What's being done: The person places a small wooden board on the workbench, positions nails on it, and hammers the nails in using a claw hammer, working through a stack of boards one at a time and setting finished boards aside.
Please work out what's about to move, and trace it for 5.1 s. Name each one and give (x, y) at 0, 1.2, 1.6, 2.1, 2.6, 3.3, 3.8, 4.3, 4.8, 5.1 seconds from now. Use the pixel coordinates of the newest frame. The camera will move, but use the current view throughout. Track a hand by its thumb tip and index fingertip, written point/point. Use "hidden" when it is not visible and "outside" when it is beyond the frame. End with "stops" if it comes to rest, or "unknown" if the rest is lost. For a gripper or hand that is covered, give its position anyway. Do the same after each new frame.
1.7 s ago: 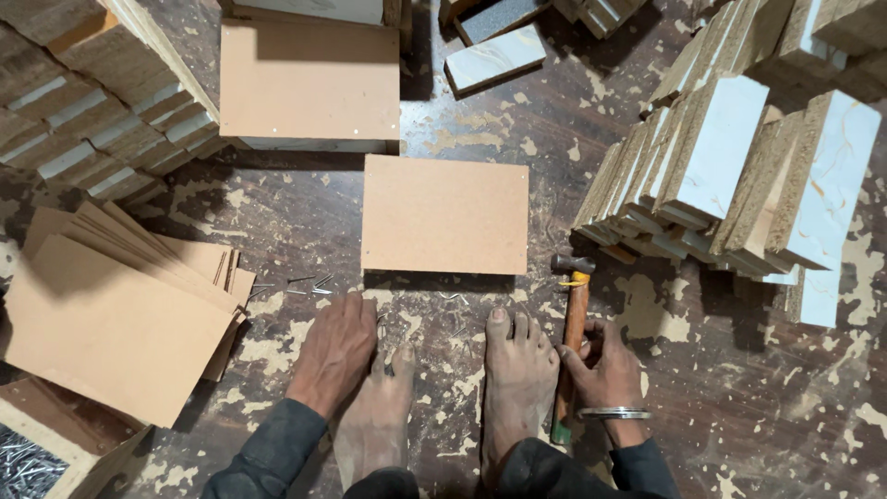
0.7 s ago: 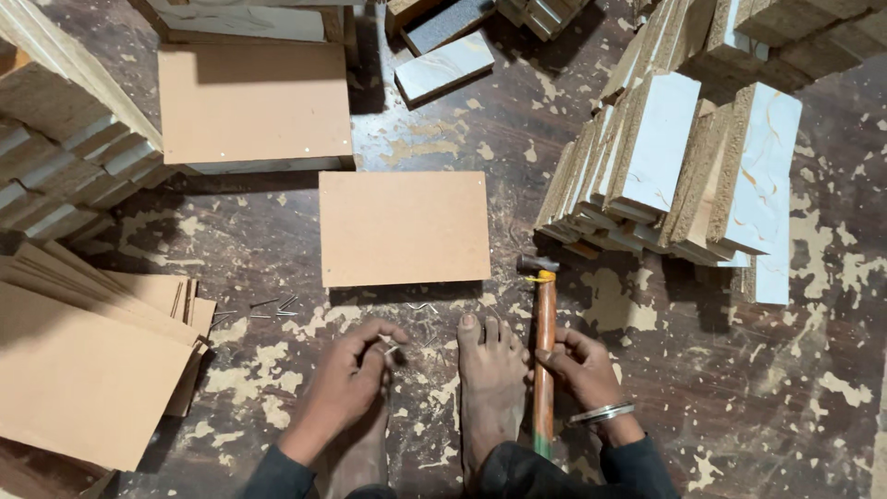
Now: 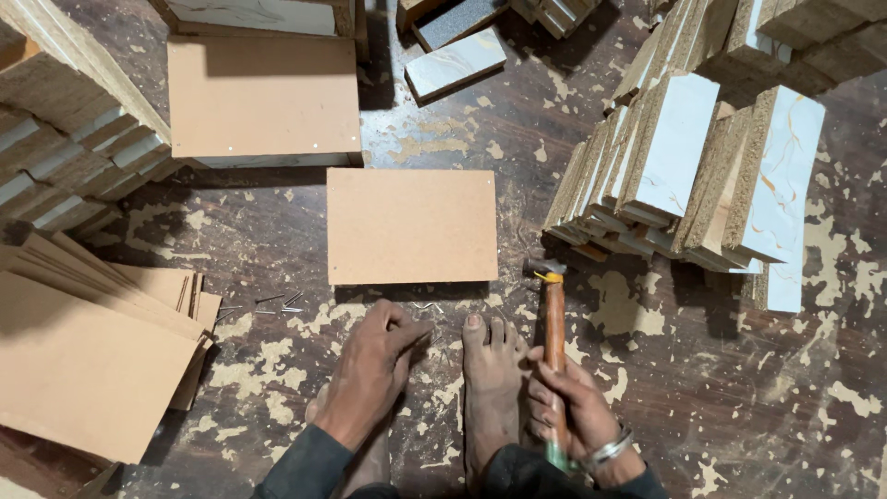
wooden-handled hammer: (554, 347) (533, 342) (551, 349) (535, 336) (555, 345) (551, 331) (540, 361) (545, 342) (506, 358) (503, 355)
left hand: (417, 344)/(430, 331) (450, 274)/(451, 267) (447, 270)/(452, 270) (457, 283)/(446, 246) (445, 281)/(443, 244) (436, 283)/(446, 232) (431, 283)/(442, 232) (359, 313)/(356, 291) (355, 345)/(340, 339) (356, 353)/(350, 343)
right hand: (546, 368)/(527, 356) (545, 384)/(547, 360) (551, 382)/(554, 369) (547, 381)/(546, 361) (552, 377)/(548, 357) (550, 370)/(553, 354) (537, 374)/(540, 346) (548, 383)/(555, 373) (517, 400)/(522, 379) (512, 399)/(516, 377)

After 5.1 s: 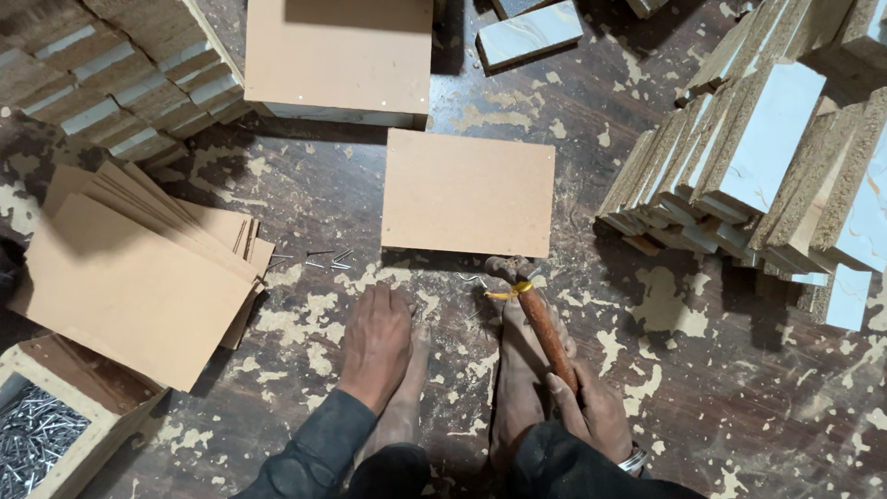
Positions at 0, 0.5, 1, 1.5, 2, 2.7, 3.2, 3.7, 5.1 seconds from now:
wooden-handled hammer: (547, 337) (547, 331) (530, 308) (498, 296) (506, 277) (494, 285) (510, 265) (597, 297) (595, 290)
shallow wooden box with tan base: (467, 194) (467, 194) (467, 194) (467, 194) (467, 194) (467, 194) (467, 194) (467, 194) outside
left hand: (404, 317)/(398, 306) (401, 297)/(404, 287) (426, 252)/(429, 240) (425, 240)/(419, 230) (418, 237)/(418, 228) (426, 266)/(397, 179) (422, 264)/(399, 178) (396, 227)/(356, 176) outside
right hand: (553, 380)/(559, 360) (555, 376)/(560, 353) (544, 358)/(545, 335) (515, 337)/(521, 319) (527, 328)/(532, 310) (519, 322)/(528, 298) (528, 315)/(537, 301) (594, 328)/(573, 343) (546, 62)/outside

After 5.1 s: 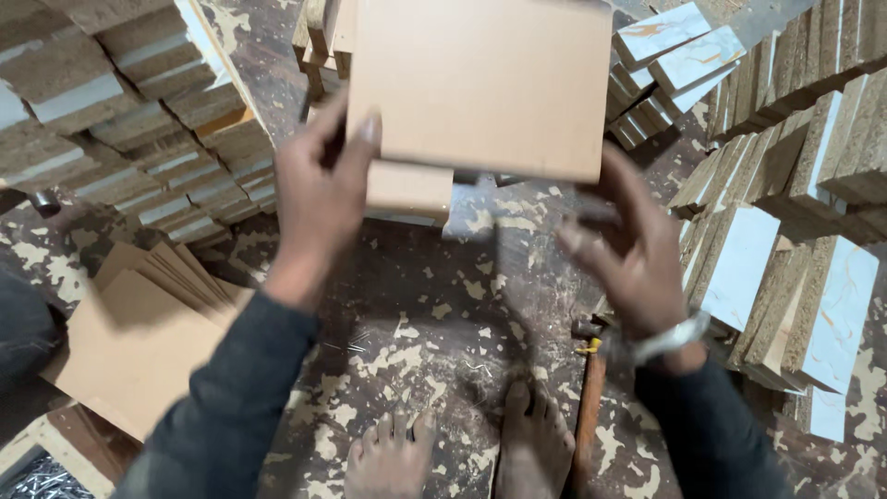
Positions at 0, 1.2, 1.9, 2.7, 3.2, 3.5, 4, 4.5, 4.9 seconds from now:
shallow wooden box with tan base: (478, 83) (474, 6) (419, 49) (419, 49) (419, 49) (419, 49) hidden hidden hidden
marble-faced particleboard strip: (737, 266) (737, 266) (737, 266) (740, 267) (560, 316) (489, 345) (499, 359) (509, 355) (514, 351)
thin tan fibreboard sheet: (146, 353) (146, 353) (146, 353) (146, 353) (146, 353) (158, 364) (419, 358) (444, 317) (448, 282)
left hand: (378, 123)/(356, 87) (380, 73)/outside (377, 43)/outside (456, 379)/(457, 350) (340, 376)/(295, 339) (243, 416)/(212, 383) (413, 422)/(419, 408) (452, 390)/(464, 368) (455, 385)/(465, 366)
right hand: (566, 234)/(596, 153) (554, 76)/(595, 23) (545, 198)/(574, 150) (671, 319)/(717, 278) (620, 356)/(620, 334) (530, 361)/(530, 329) (528, 378)/(521, 351) (507, 361)/(505, 338) (513, 356)/(509, 332)

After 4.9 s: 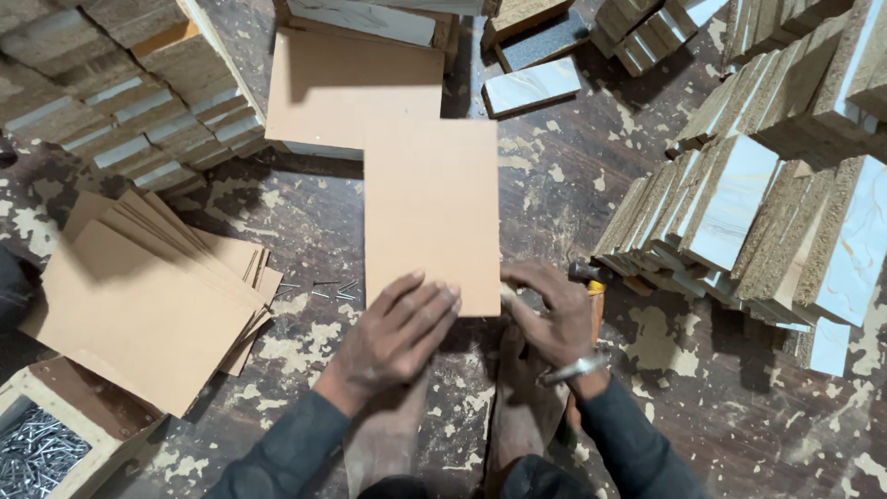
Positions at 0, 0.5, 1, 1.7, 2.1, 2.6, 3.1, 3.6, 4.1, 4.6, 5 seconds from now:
wooden-handled hammer: (595, 326) (595, 326) (595, 326) (595, 326) (595, 326) (595, 326) (595, 326) (595, 326) (595, 326) (584, 347) (594, 362)
marble-faced particleboard strip: (506, 290) (487, 268) hidden hidden hidden hidden hidden hidden hidden hidden hidden
thin tan fibreboard sheet: (432, 218) (424, 202) (433, 199) stops
left hand: (443, 324)/(453, 305) (426, 296)/(411, 252) (381, 287)/(370, 254) (375, 288)/(372, 282) (356, 289)/(363, 287) (354, 295)/(366, 286) (357, 296)/(363, 289) (376, 297)/(362, 295) (410, 347)/(424, 338) (419, 328)/(423, 330) (454, 325)/(460, 312)
right hand: (503, 294)/(499, 269) (484, 287)/(496, 245) (479, 284)/(494, 257) (484, 275)/(489, 269) (483, 277)/(492, 275) (488, 272)/(489, 270) (489, 273)/(487, 270) (494, 292)/(508, 279) (588, 353)/(591, 347) (573, 373)/(594, 357) (580, 391)/(574, 378)

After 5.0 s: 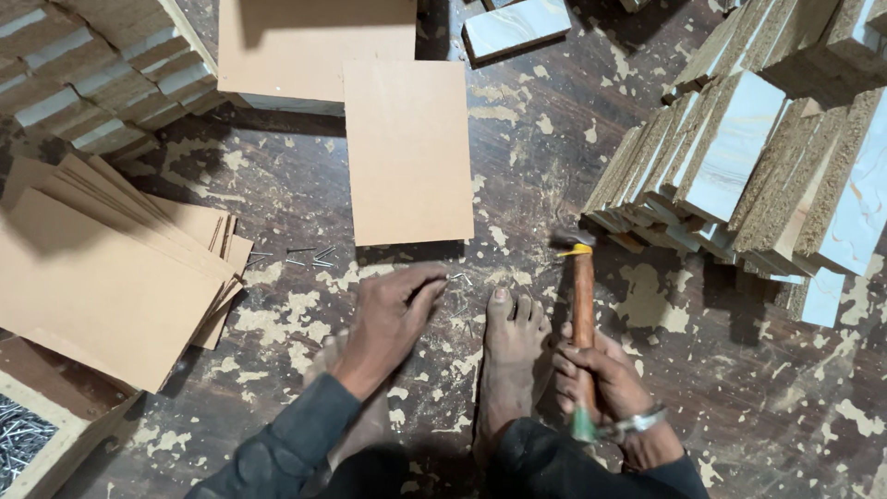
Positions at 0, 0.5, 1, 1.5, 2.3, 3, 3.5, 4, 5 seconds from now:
wooden-handled hammer: (583, 319) (541, 301) (536, 305) (561, 282) (558, 242) (558, 242) (558, 242) (558, 242) (540, 309)
small steel nail: (449, 280) (468, 234) stops
left hand: (438, 286)/(444, 273) (447, 227)/(456, 222) (448, 230)/(451, 223) (454, 240)/(452, 222) (355, 248)/(360, 220) (342, 244)/(352, 237) (339, 241)/(359, 220) (338, 245)/(357, 230) (338, 251)/(361, 225)
right hand: (569, 348)/(563, 336) (545, 352)/(559, 357) (536, 348)/(547, 345) (561, 317)/(563, 320) (470, 234)/(474, 222) (469, 229)/(471, 225) (471, 232)/(470, 220) (476, 237)/(481, 219) (541, 354)/(546, 348)

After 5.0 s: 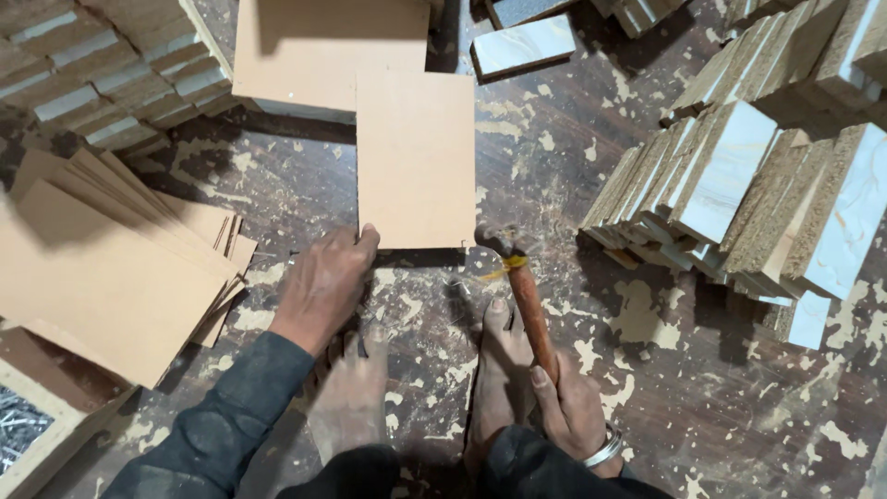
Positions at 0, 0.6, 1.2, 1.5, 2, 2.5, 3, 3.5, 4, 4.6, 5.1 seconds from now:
wooden-handled hammer: (535, 322) (551, 301) (512, 309) (553, 333) (554, 307) (565, 279) (565, 279) (565, 279) (565, 279) (539, 328) (513, 316)
left hand: (340, 257)/(364, 232) (342, 249)/(363, 236) (346, 252)/(363, 233) (344, 249)/(365, 233) (364, 249)/(367, 230) (370, 248)/(377, 226) (369, 251)/(380, 226) (360, 251)/(380, 224) (370, 284)/(358, 264) (381, 322)/(371, 307) (377, 302)/(380, 299)
right hand: (534, 366)/(539, 360) (547, 354)/(544, 353) (532, 355)/(535, 346) (539, 356)/(540, 348) (554, 343)/(557, 348) (467, 237)/(475, 212) (450, 249)/(455, 221) (456, 253)/(460, 222) (562, 315)/(585, 292) (544, 342)/(545, 330) (534, 352)/(528, 346)

